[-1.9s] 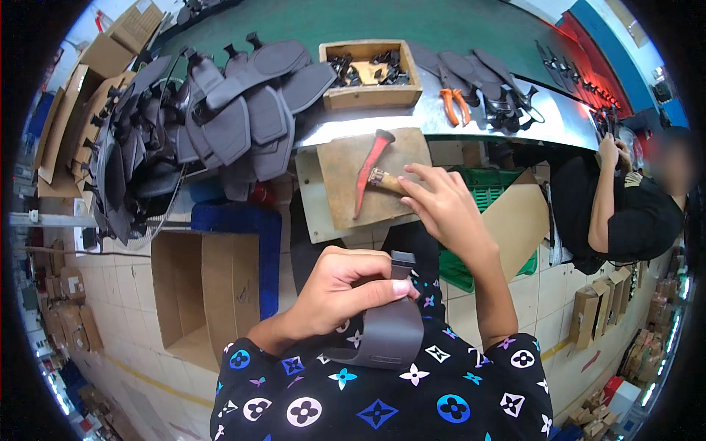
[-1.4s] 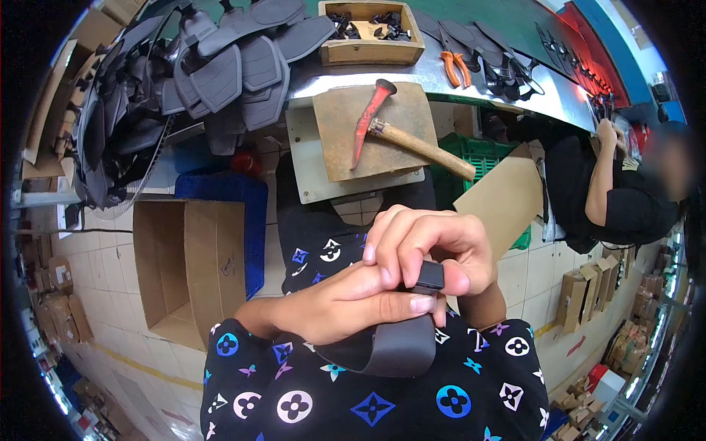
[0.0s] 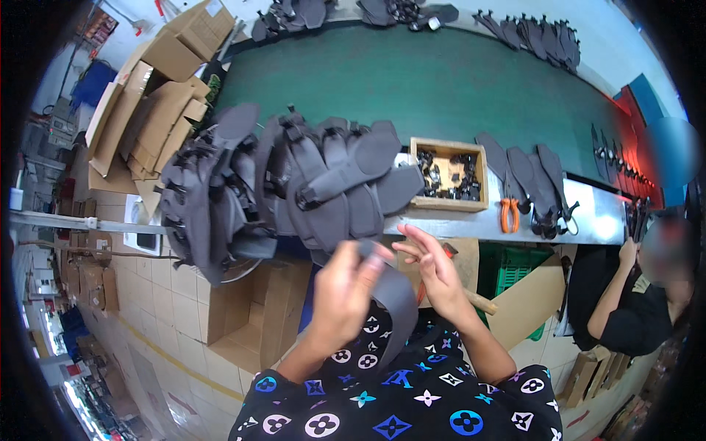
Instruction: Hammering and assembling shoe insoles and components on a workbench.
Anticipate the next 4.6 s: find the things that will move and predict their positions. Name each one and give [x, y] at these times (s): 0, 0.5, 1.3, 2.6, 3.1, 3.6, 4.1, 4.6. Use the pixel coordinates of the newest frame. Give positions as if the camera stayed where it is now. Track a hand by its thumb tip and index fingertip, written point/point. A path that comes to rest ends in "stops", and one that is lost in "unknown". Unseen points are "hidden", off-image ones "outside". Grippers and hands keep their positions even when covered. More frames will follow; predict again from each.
dark gray heeled shoe sole: [394, 295] [342, 156] [365, 190] [357, 325] [263, 334] [281, 313] [278, 321] [267, 326]
dark gray heeled shoe sole: [351, 171] [351, 171] [393, 214] [344, 335] [267, 343] [289, 310] [281, 318] [270, 320]
open cardboard box: [256, 314] [256, 314] [256, 314] [256, 314] [256, 314] [255, 306] [262, 301] [267, 300]
left hand: [371, 261]/[373, 256] [324, 191]/[310, 185] [335, 218]/[346, 198] [357, 357]/[351, 339] [261, 355]/[259, 353] [255, 350]/[255, 350] [257, 355]/[261, 353] [254, 352]/[250, 353]
right hand: [425, 259]/[408, 232] [397, 216]/[385, 215] [417, 213]/[408, 208] [378, 329]/[365, 322] [271, 330]/[271, 329] [280, 305]/[283, 306] [289, 322]/[286, 308] [265, 291]/[269, 285]

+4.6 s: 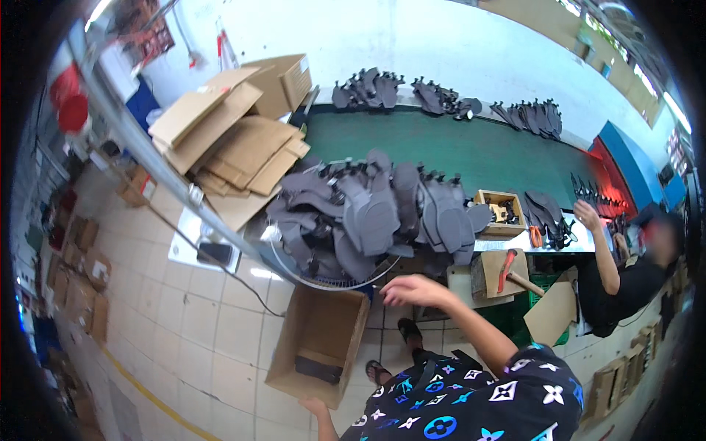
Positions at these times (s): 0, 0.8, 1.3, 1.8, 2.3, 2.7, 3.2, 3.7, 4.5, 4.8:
dark gray heeled shoe sole: [450, 218] [439, 218] [518, 242] [516, 254] [456, 228] [485, 324] [410, 336] [312, 372] [326, 347] [331, 352]
dark gray heeled shoe sole: [406, 196] [406, 196] [406, 196] [399, 188] [444, 256] [473, 331] [415, 347] [319, 360] [326, 342] [329, 345]
left hand: [308, 395]/[300, 397] [421, 230]/[413, 214] [409, 217]/[393, 206] [407, 207]/[388, 201] [443, 257]/[442, 244] [459, 284]/[480, 326] [416, 347]/[427, 341] [321, 372]/[336, 359] [311, 392]/[309, 395] [308, 393]/[305, 395]
right hand: [392, 293]/[386, 294] [441, 233]/[451, 220] [512, 257]/[508, 245] [510, 262]/[506, 257] [516, 302]/[520, 291] [489, 301]/[483, 297] [430, 302]/[425, 275] [337, 370]/[339, 369] [337, 357]/[342, 348] [334, 355]/[334, 342]

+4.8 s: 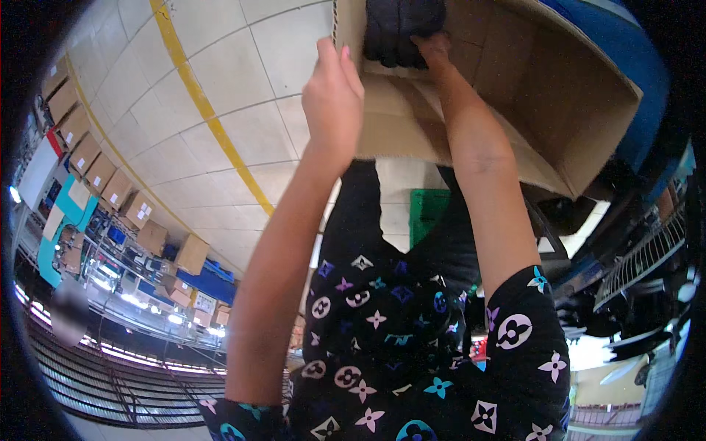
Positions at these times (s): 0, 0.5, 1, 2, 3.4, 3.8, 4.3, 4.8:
dark gray heeled shoe sole: [419, 28] [430, 40] hidden hidden hidden hidden hidden hidden
dark gray heeled shoe sole: [432, 24] [444, 44] hidden hidden hidden hidden hidden hidden
dark gray heeled shoe sole: hidden hidden hidden [556, 355] [536, 382] [474, 406] [533, 283] [483, 74]
dark gray heeled shoe sole: hidden hidden hidden [628, 314] [539, 376] [456, 404] [536, 249] [488, 88]
open cardboard box: [480, 88] [482, 82] [497, 70] stops
left hand: [347, 52]/[334, 47] [341, 46]/[339, 38] [331, 30]/outside [613, 309]/[635, 308] [521, 400]/outside [457, 406]/[477, 378] [501, 323]/[524, 247] [371, 36]/[329, 14]
right hand: [413, 33]/[434, 29] [536, 253]/[546, 238] [413, 310]/[413, 306] [544, 361]/[554, 348] [527, 391]/[536, 389] [509, 422]/[534, 422] [493, 323]/[509, 287] [487, 79]/[485, 81]

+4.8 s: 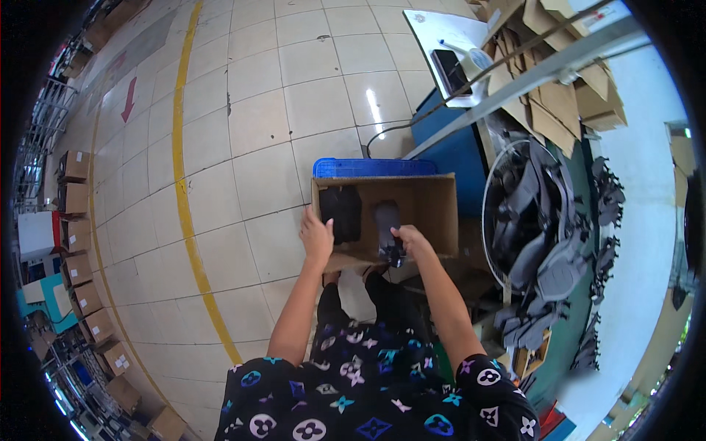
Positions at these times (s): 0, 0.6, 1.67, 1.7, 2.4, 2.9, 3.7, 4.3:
dark gray heeled shoe sole: [387, 229] [358, 234] hidden hidden hidden hidden hidden hidden
dark gray heeled shoe sole: [393, 236] [365, 233] hidden hidden hidden hidden hidden hidden
dark gray heeled shoe sole: hidden hidden [549, 303] [549, 303] [549, 303] [541, 295] [560, 293] [502, 337]
dark gray heeled shoe sole: hidden hidden [535, 313] [535, 313] [535, 313] [535, 313] [545, 284] [532, 316]
left hand: [325, 217]/[308, 208] [307, 226]/[296, 214] [501, 310]/[504, 299] [509, 311]/[510, 299] [518, 309]/[514, 300] [550, 284]/[563, 266] [608, 287]/[610, 276] [504, 327]/[502, 316]
right hand: [390, 231]/[390, 233] [365, 221]/[372, 221] [521, 315]/[527, 324] [521, 315]/[527, 324] [531, 316]/[537, 315] [525, 317]/[535, 322] [532, 283]/[533, 291] [530, 326]/[533, 316]

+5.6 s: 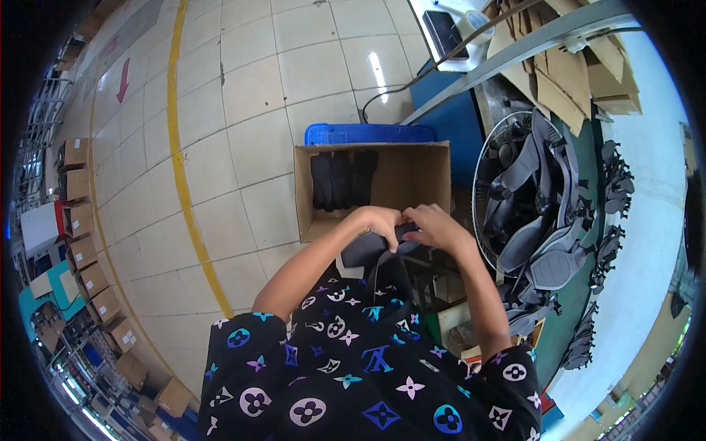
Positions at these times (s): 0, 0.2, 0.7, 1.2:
dark gray heeled shoe sole: [370, 247] [379, 243] [432, 231] [402, 212]
dark gray heeled shoe sole: [392, 262] [392, 261] [443, 236] [413, 226]
left hand: [394, 250]/[399, 233] [396, 255]/[398, 244] [367, 227]/[372, 214] [399, 229]/[401, 202]
right hand: [403, 241]/[406, 221] [413, 251]/[417, 239] [434, 257]/[432, 254] [409, 225]/[401, 223]

